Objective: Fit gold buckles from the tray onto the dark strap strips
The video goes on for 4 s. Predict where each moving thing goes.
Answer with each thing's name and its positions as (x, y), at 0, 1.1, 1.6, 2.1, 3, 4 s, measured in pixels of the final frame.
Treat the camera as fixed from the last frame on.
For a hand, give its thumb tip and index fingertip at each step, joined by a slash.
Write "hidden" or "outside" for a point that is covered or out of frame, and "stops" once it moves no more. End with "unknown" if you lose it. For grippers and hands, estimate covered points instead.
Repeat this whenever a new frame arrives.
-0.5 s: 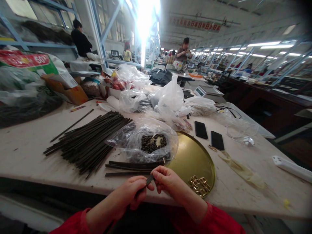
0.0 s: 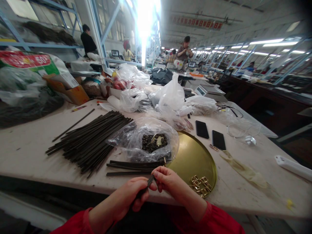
dark strap strip: (145, 188) hidden hidden (164, 182) (161, 182) (124, 197)

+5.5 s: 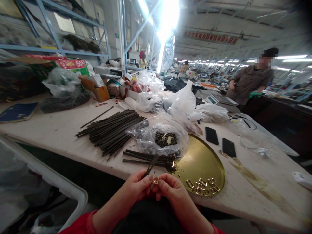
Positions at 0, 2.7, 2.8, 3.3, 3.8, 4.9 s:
dark strap strip: (150, 169) (160, 167) (161, 170) (162, 167) (168, 169) (162, 186)
gold buckle: (156, 181) (164, 171) (165, 173) (173, 162) (165, 173) (163, 183)
left hand: (157, 175)/(153, 183) (168, 173)/(162, 180) (168, 172)/(163, 180) (160, 172)/(159, 180) (166, 175)/(165, 178) (164, 183)/(158, 187)
right hand: (158, 182)/(155, 186) (165, 173)/(165, 176) (166, 172)/(166, 175) (176, 162)/(174, 159) (167, 171)/(167, 172) (167, 187)/(167, 189)

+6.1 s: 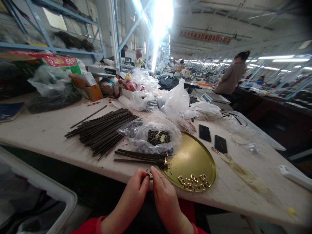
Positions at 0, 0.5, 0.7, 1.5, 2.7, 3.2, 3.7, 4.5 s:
dark strap strip: (148, 176) (149, 180) (152, 183) (148, 156) (150, 171) (151, 167) (154, 178) (157, 186)
gold buckle: (150, 175) (153, 178) (154, 180) (150, 153) (151, 169) (151, 161) (160, 174) (172, 180)
left hand: (149, 176)/(150, 181) (150, 183)/(150, 166) (153, 185)/(159, 174) (152, 151)/(150, 159) (150, 171)/(154, 174) (148, 167)/(150, 157) (153, 174)/(151, 161) (160, 191)/(163, 185)
right hand: (156, 183)/(152, 168) (157, 179)/(155, 170) (155, 174)/(155, 167) (159, 140)/(157, 138) (150, 170)/(153, 167) (157, 165)/(155, 160) (158, 176)/(154, 170) (164, 179)/(165, 181)

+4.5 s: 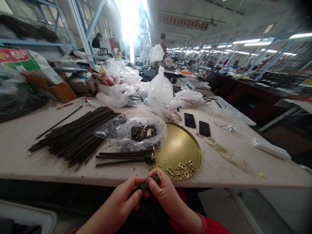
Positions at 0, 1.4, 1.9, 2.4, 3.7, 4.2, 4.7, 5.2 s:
dark strap strip: (142, 187) (145, 187) (138, 154) (124, 155) hidden hidden hidden hidden
dark strap strip: hidden hidden hidden hidden (136, 164) (127, 154) (128, 158) (138, 157)
left hand: (143, 192)/(148, 184) (143, 193)/(144, 205) (134, 152)/(136, 154) (105, 128)/(103, 126) (135, 166)/(141, 166) (129, 154)/(132, 155) (130, 157)/(135, 155) (136, 159)/(139, 162)
right hand: (147, 179)/(149, 180) (150, 183)/(145, 182) (144, 156)/(143, 147) (145, 156)/(145, 147) (146, 146)/(143, 147) (148, 135)/(147, 137) (147, 135)/(148, 135) (150, 144)/(147, 144)

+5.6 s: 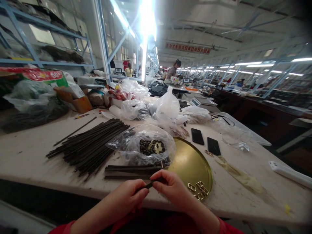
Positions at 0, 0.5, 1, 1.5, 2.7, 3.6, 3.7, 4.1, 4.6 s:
dark strap strip: (148, 186) (151, 169) (150, 186) (152, 183) (151, 189) (157, 190) (158, 189) (154, 172) (152, 170)
gold buckle: hidden hidden hidden hidden hidden (181, 178) (177, 177) (159, 170) (156, 173)
left hand: (145, 187)/(143, 198) (144, 183)/(144, 179) (136, 205)/(140, 197) (149, 189)/(144, 198) (153, 194)/(153, 196) (159, 194)/(160, 197) (161, 193)/(161, 195) (160, 174)/(157, 179) (157, 174)/(152, 178)
right hand: (155, 183)/(152, 181) (151, 185)/(151, 185) (152, 180)/(151, 182) (147, 182)/(148, 191) (183, 184)/(180, 184) (182, 184)/(182, 179) (179, 181)/(180, 179) (161, 171)/(163, 177) (158, 172)/(159, 173)

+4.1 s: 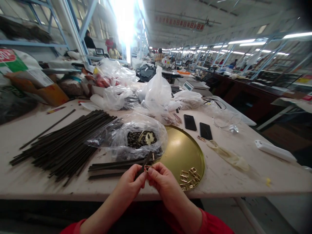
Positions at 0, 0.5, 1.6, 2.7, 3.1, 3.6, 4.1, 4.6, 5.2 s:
dark strap strip: (141, 170) (140, 168) (139, 169) (143, 182) (142, 185) (137, 209) (140, 216) (142, 201) (135, 193)
gold buckle: (147, 168) (144, 171) (144, 176) (139, 190) (137, 193) (135, 196) (138, 200) (139, 199) (138, 192)
left hand: (149, 172)/(146, 177) (146, 172)/(140, 177) (141, 174)/(138, 183) (137, 191)/(138, 195) (139, 192)/(137, 198) (139, 197)/(134, 202) (142, 203)/(137, 208) (140, 203)/(140, 208) (139, 196)/(141, 200)
right hand: (149, 170)/(152, 174) (145, 171)/(148, 170) (143, 179)/(146, 174) (140, 187)/(140, 185) (138, 187)/(139, 191) (137, 204)/(134, 205) (139, 223)/(137, 218) (146, 203)/(145, 204) (144, 200)/(138, 194)

